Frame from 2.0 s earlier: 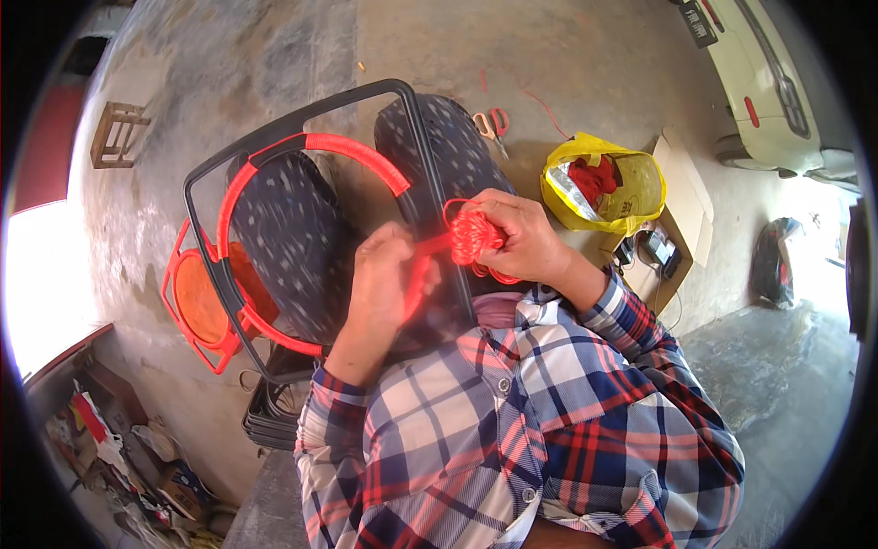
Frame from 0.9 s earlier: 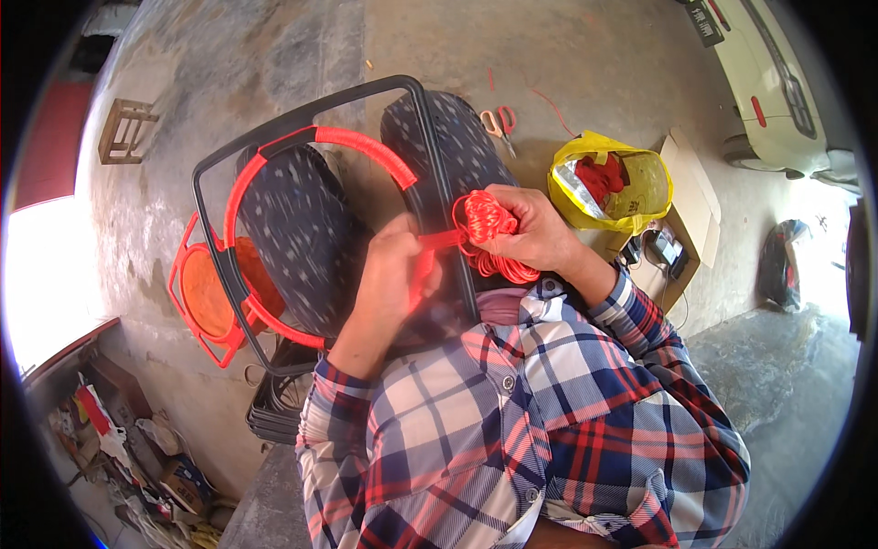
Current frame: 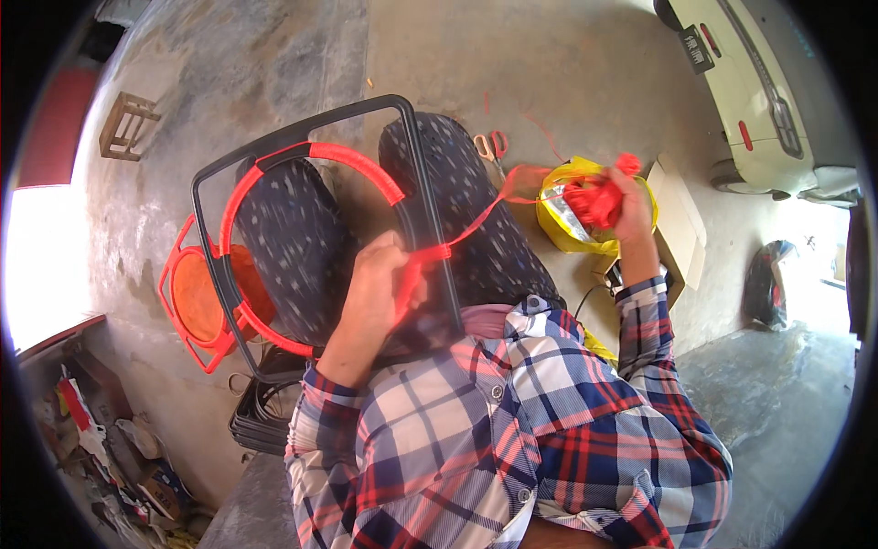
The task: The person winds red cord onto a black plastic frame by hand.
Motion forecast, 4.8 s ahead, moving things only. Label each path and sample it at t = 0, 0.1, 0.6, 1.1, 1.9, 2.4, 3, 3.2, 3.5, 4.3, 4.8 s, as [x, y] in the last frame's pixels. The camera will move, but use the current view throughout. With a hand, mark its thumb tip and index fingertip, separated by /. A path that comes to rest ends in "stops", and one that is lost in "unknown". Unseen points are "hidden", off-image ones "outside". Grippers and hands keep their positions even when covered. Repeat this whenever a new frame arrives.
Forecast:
bundle of red cord: [604, 198] [638, 205] [414, 237] [378, 218] [564, 227] [533, 237] [669, 180] [699, 191] [502, 264] [447, 198] [665, 205]
left hand: [402, 253]/[406, 262] [403, 251]/[408, 260] [389, 238]/[391, 205] [413, 258]/[417, 222] [417, 244]/[420, 210] [420, 252]/[411, 247] [422, 254]/[420, 246] [412, 241]/[414, 235] [393, 235]/[420, 225] [363, 251]/[375, 223] [378, 224]/[394, 202]
right hand: [615, 175]/[604, 177] [631, 174]/[623, 175] [429, 224]/[412, 197] [461, 249]/[455, 222] [560, 197]/[540, 184] [518, 231]/[516, 205] [686, 163]/[684, 158] [716, 187]/[714, 176] [522, 269]/[498, 233] [471, 207]/[476, 178] [677, 171]/[663, 165]

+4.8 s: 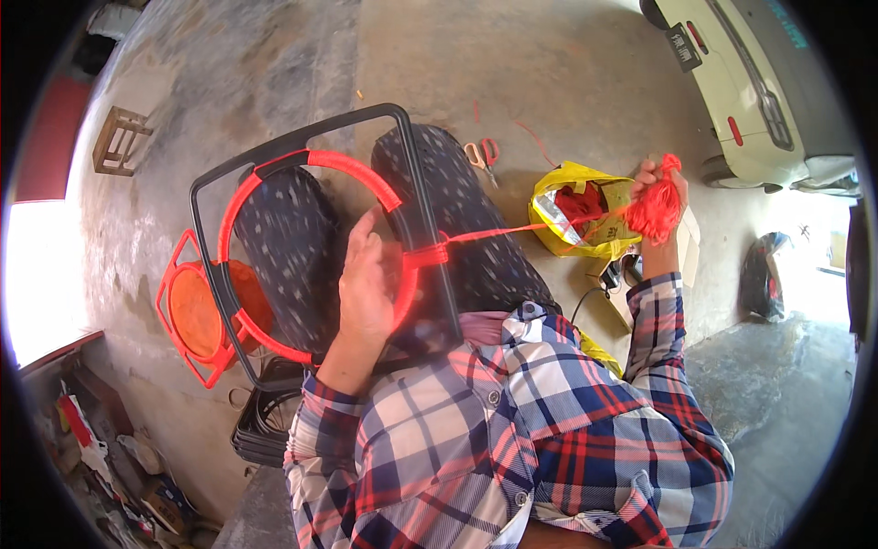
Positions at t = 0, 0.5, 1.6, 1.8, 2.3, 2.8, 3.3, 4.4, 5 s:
bundle of red cord: [656, 206] [505, 233] [404, 233] [367, 225] [478, 215] [548, 245] [485, 235] [513, 266] [399, 264]
left hand: [372, 238]/[387, 214] [396, 249]/[418, 242] [385, 246]/[380, 216] [396, 265]/[397, 230] [405, 254]/[414, 242] [405, 249]/[417, 232] [420, 257]/[420, 240] [391, 259]/[401, 251] [349, 257]/[361, 233]
right hand: [666, 171]/[653, 166] [480, 243]/[477, 230] [417, 219]/[411, 192] [451, 229]/[455, 206] [516, 216]/[500, 197] [599, 227]/[565, 184] [480, 235]/[481, 211] [531, 253]/[507, 228] [408, 265]/[389, 217]

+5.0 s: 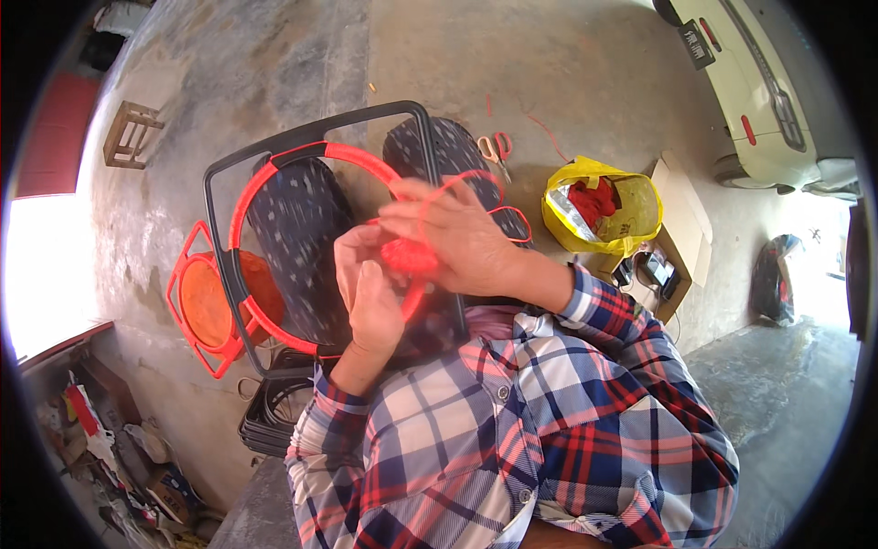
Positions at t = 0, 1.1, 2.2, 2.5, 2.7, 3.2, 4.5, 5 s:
bundle of red cord: [409, 257] [519, 222] [417, 187] [426, 205] [385, 211] [378, 206] [494, 224] [674, 175]
left hand: [359, 249]/[372, 226] [401, 236]/[408, 206] [369, 239]/[375, 203] [380, 250]/[384, 218] [391, 258]/[400, 217] [382, 243]/[397, 234] [420, 250]/[429, 243] [394, 232]/[421, 238]
right hand: [418, 258]/[399, 209] [510, 220]/[499, 187] [444, 204]/[435, 171] [467, 369]/[342, 318] [601, 469]/[444, 486] [491, 193]/[485, 208] [478, 243]/[479, 221] [677, 157]/[672, 153]

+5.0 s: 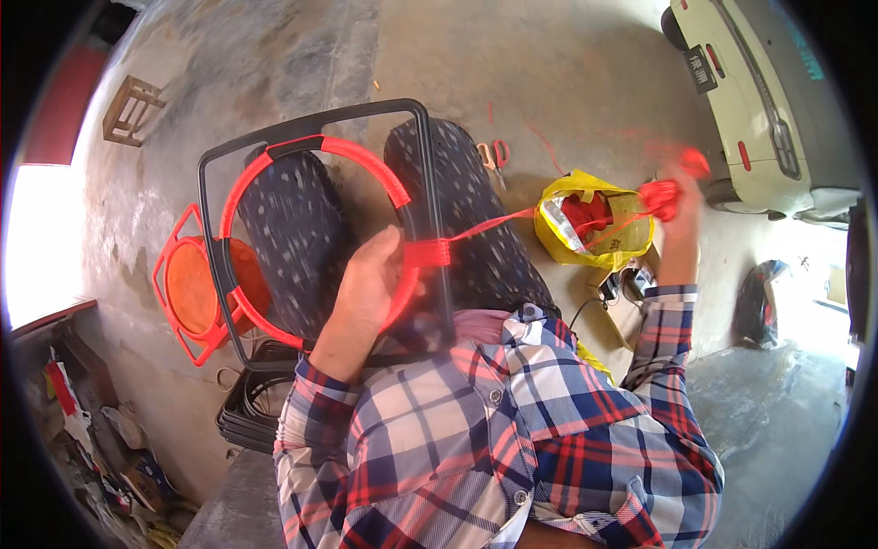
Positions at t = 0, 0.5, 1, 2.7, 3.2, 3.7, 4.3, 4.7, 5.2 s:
bundle of red cord: [667, 192] [476, 262] [405, 247] [510, 250] [497, 167] [377, 203] [662, 215] [482, 224] [481, 260]
left hand: [390, 229]/[415, 238] [367, 215]/[413, 205] [364, 238]/[383, 238] [401, 249]/[409, 248] [380, 229]/[399, 211] [400, 250]/[406, 224] [409, 237]/[422, 213] [415, 245]/[419, 241] [406, 241]/[409, 246]
right hand: [670, 175]/[666, 171] [485, 282]/[469, 236] [419, 244]/[399, 195] [495, 264]/[503, 252] [494, 184]/[491, 151] [449, 250]/[450, 224] [697, 191]/[671, 172] [466, 237]/[468, 217] [462, 281]/[456, 245]

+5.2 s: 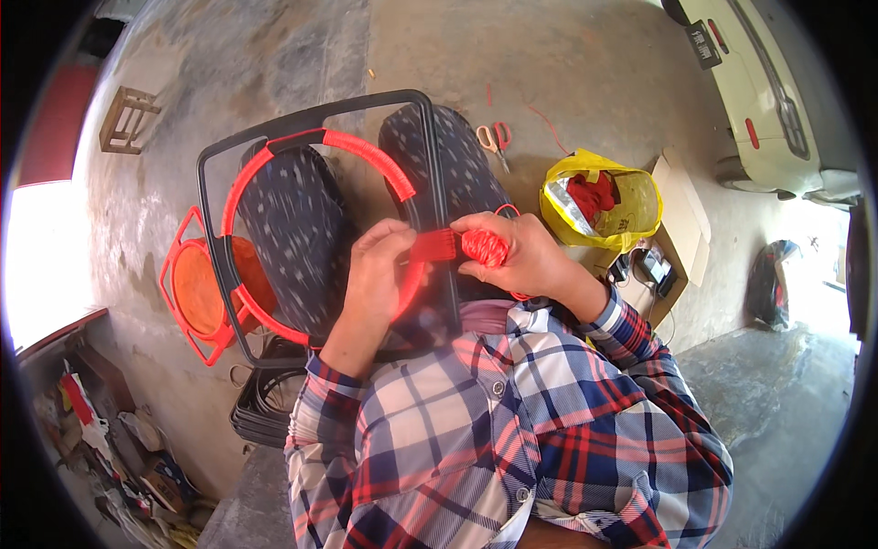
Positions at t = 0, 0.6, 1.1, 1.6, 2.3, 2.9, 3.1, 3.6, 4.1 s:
black plastic frame with red-wrapped ring: [320, 236] [301, 241] [314, 235] stops
bundle of red cord: [486, 248] [620, 196] [512, 255] [447, 233] [602, 224] [509, 216] [532, 218] [491, 237] [485, 234]
left hand: [407, 232]/[411, 236] [384, 235]/[381, 241] [393, 237]/[401, 237] [383, 224]/[391, 211] [371, 219]/[382, 204] [396, 231]/[422, 215] [397, 229]/[417, 222] [398, 235]/[399, 240] [400, 238]/[400, 241]
right hand: [466, 270]/[459, 234] [623, 166]/[618, 168] [524, 260]/[500, 224] [464, 208]/[467, 136] [606, 179]/[588, 181] [481, 225]/[481, 214] [498, 208]/[498, 209] [463, 261]/[464, 225] [471, 249]/[466, 222]

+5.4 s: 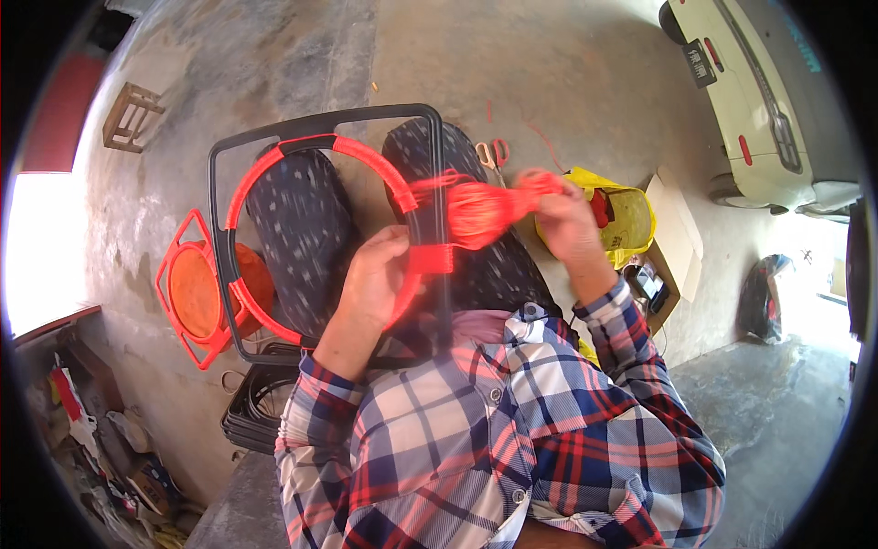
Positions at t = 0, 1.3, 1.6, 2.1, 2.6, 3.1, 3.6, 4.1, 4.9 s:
bundle of red cord: [491, 207] [702, 203] [515, 275] [384, 241] [523, 241] [636, 206] [554, 231] [540, 210] [400, 218]
left hand: [402, 242]/[419, 228] [387, 221]/[419, 230] [371, 218]/[412, 216] [380, 235]/[381, 223] [367, 227]/[386, 215] [385, 218]/[412, 192] [397, 236]/[425, 226] [399, 241]/[419, 234] [405, 249]/[418, 227]
right hand: [544, 205]/[530, 184] [723, 185]/[718, 183] [526, 271]/[506, 236] [427, 243]/[417, 172] [526, 233]/[526, 217] [642, 180]/[631, 175] [537, 220]/[535, 218] [529, 195]/[530, 183] [465, 235]/[466, 206]

